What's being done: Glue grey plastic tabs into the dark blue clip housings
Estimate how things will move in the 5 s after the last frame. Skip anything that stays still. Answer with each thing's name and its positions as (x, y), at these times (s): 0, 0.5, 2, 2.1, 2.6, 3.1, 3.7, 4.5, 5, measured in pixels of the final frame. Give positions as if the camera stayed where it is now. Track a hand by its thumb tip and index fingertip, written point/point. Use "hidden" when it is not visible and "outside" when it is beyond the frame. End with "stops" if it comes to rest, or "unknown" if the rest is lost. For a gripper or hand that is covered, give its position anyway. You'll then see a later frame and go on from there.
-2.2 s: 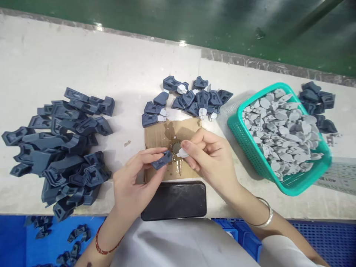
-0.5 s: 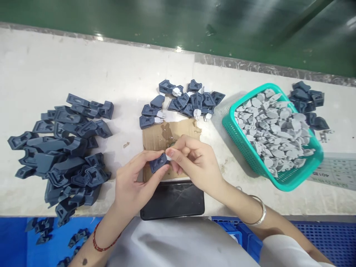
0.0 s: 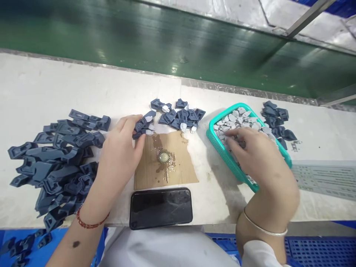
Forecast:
dark blue clip housing: hidden (98, 140) (137, 162) (143, 165) (141, 165) (144, 168) (147, 166) (141, 169) (141, 165)
grey plastic tab: hidden hidden (178, 147) (171, 151) (160, 160) (163, 159) (165, 155) (164, 155) (159, 160)
left hand: (140, 134)/(145, 118) (107, 137)/(103, 121) (138, 157)/(140, 152) (145, 163)/(147, 155) (141, 163)/(142, 156) (147, 167)/(143, 163) (148, 163)/(150, 159) (148, 169)/(143, 164) (142, 162)/(142, 158)
right hand: (227, 137)/(221, 136) (228, 149)/(222, 149) (177, 144)/(177, 146) (172, 148)/(172, 149) (162, 159)/(166, 164) (164, 158)/(168, 164) (167, 152)/(168, 153) (167, 151)/(168, 152) (160, 161)/(163, 160)

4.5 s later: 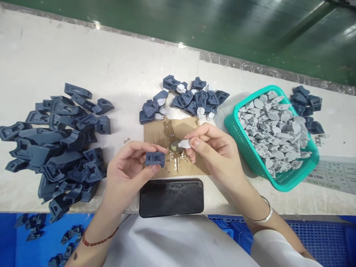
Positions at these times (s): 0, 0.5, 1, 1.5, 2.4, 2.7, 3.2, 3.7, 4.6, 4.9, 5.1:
dark blue clip housing: (155, 159) (154, 155) (156, 156) (157, 156) (159, 153) (185, 117) stops
grey plastic tab: (184, 144) (180, 151) (173, 157) (173, 157) (172, 152) (196, 119) stops
dark blue clip housing: (103, 125) (103, 125) (103, 125) (103, 125) (103, 125) (103, 125) (103, 125) (112, 131) (151, 162) (147, 162) (143, 160)
grey plastic tab: hidden hidden hidden hidden hidden hidden hidden hidden (183, 144) (178, 148) (178, 148)
left hand: (162, 159)/(156, 154) (156, 151)/(155, 146) (160, 152)/(156, 150) (162, 155)/(157, 150) (163, 152)/(159, 150) (110, 140)/(105, 124) (109, 130)/(99, 120) (118, 135)/(114, 117) (157, 165)/(154, 156) (155, 162)/(157, 151) (151, 157)/(144, 151)
right hand: (188, 139)/(186, 141) (182, 151)/(180, 149) (171, 162)/(172, 158) (171, 161)/(172, 160) (172, 157)/(172, 157) (194, 120)/(196, 122) (261, 108)/(249, 107) (247, 118)/(240, 116) (181, 147)/(178, 148) (176, 153)/(171, 151) (177, 153)/(172, 151)

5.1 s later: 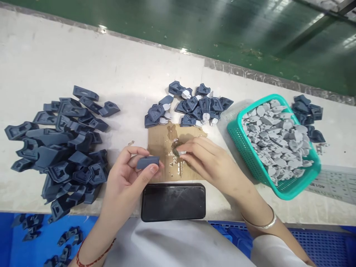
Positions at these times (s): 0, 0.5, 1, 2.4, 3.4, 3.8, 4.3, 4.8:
dark blue clip housing: (148, 163) (151, 162) (157, 166) (157, 154) hidden hidden (222, 160) (222, 160)
grey plastic tab: (182, 153) (181, 152) (189, 150) (209, 145) (224, 150) (203, 154) (172, 171) (163, 176)
dark blue clip housing: hidden hidden hidden hidden (100, 133) (143, 158) (156, 172) (158, 175)
left hand: (156, 161)/(149, 155) (159, 165)/(162, 149) (161, 170)/(167, 166) (160, 159)/(164, 147) (110, 131)/(109, 128) (148, 157)/(148, 158) (160, 165)/(158, 164) (155, 166)/(161, 168)
right hand: (181, 157)/(176, 155) (182, 156)/(177, 155) (189, 153)/(187, 149) (210, 146)/(212, 143) (223, 155)/(228, 150) (202, 155)/(204, 152) (172, 172)/(172, 172) (162, 182)/(163, 185)

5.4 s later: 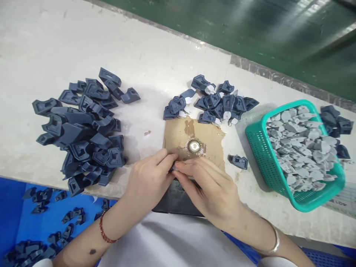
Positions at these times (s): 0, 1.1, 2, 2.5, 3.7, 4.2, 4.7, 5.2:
grey plastic tab: (174, 169) (182, 116) hidden hidden hidden hidden hidden hidden
dark blue clip housing: (171, 168) (169, 125) hidden hidden hidden hidden hidden hidden
cardboard sheet with glue cap: (194, 149) (194, 149) (194, 149) (194, 149) (194, 149) (194, 149) (194, 149) (197, 141)
left hand: (174, 159)/(176, 159) (170, 129)/(173, 118) (197, 112)/(218, 85) (179, 86)/(193, 76) (164, 104)/(176, 77) (185, 111)/(214, 85) (202, 115)/(219, 94) (179, 84)/(184, 76)
right hand: (178, 171)/(176, 174) (201, 119)/(226, 83) (197, 112)/(216, 87) (204, 107)/(216, 88) (196, 113)/(218, 83) (227, 92)/(238, 71) (253, 80)/(244, 57) (211, 111)/(202, 90)

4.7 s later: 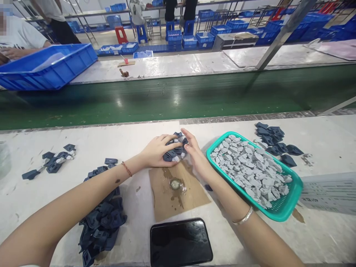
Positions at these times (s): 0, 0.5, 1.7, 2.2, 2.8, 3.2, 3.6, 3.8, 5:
bunch of assembled blue and grey clips: (175, 148) (151, 140) (37, 165) (6, 189) (6, 189) (6, 189) (6, 189) (6, 189) hidden
small bunch of assembled clips: hidden (173, 147) (174, 148) (165, 143) (146, 133) (98, 145) (44, 159) (37, 162) hidden
left hand: (175, 162)/(181, 146) (154, 149)/(157, 142) (63, 158)/(63, 147) (166, 155)/(169, 127) (150, 140)/(152, 136) unknown
right hand: (184, 142)/(180, 128) (177, 160)/(167, 149) (181, 154)/(178, 138) (177, 158)/(173, 138) (180, 161)/(172, 154) (185, 160)/(180, 143) (178, 165)/(169, 157) (181, 168)/(169, 167) (210, 191)/(209, 186)

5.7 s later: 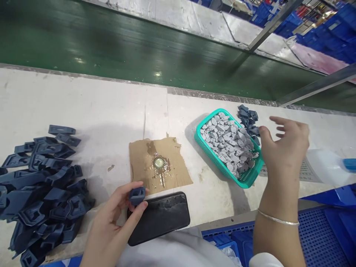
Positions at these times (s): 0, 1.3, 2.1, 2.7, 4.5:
dark blue clip housing: (137, 196) (139, 184) (145, 181) (150, 182) (142, 188)
grey plastic tab: hidden (167, 153) (163, 161) (166, 164) (150, 182)
left hand: (142, 198)/(140, 186) (141, 186)/(140, 178) (151, 186)/(146, 172) (149, 182)/(143, 181) (147, 183)/(150, 181)
right hand: (261, 129)/(267, 119) (167, 145)/(165, 153) (162, 157)/(166, 166) (166, 155)/(171, 164) (151, 182)/(149, 187)

